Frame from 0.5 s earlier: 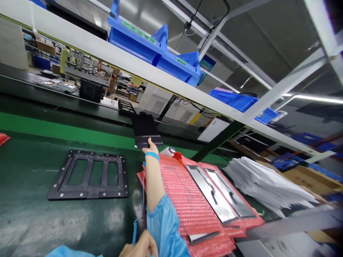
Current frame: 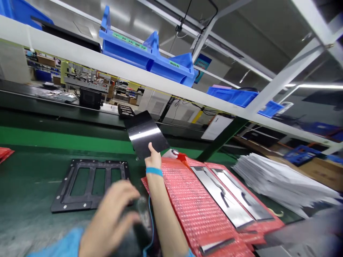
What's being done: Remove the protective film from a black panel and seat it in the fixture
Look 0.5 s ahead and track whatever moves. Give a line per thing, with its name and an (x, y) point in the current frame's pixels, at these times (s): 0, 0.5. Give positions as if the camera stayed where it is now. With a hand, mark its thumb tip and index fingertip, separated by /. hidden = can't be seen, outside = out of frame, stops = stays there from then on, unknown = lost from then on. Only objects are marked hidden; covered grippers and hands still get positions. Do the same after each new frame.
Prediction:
glossy black panel: (146, 134) (103, 154)
right hand: (151, 140)/(149, 139) (124, 162)/(113, 156)

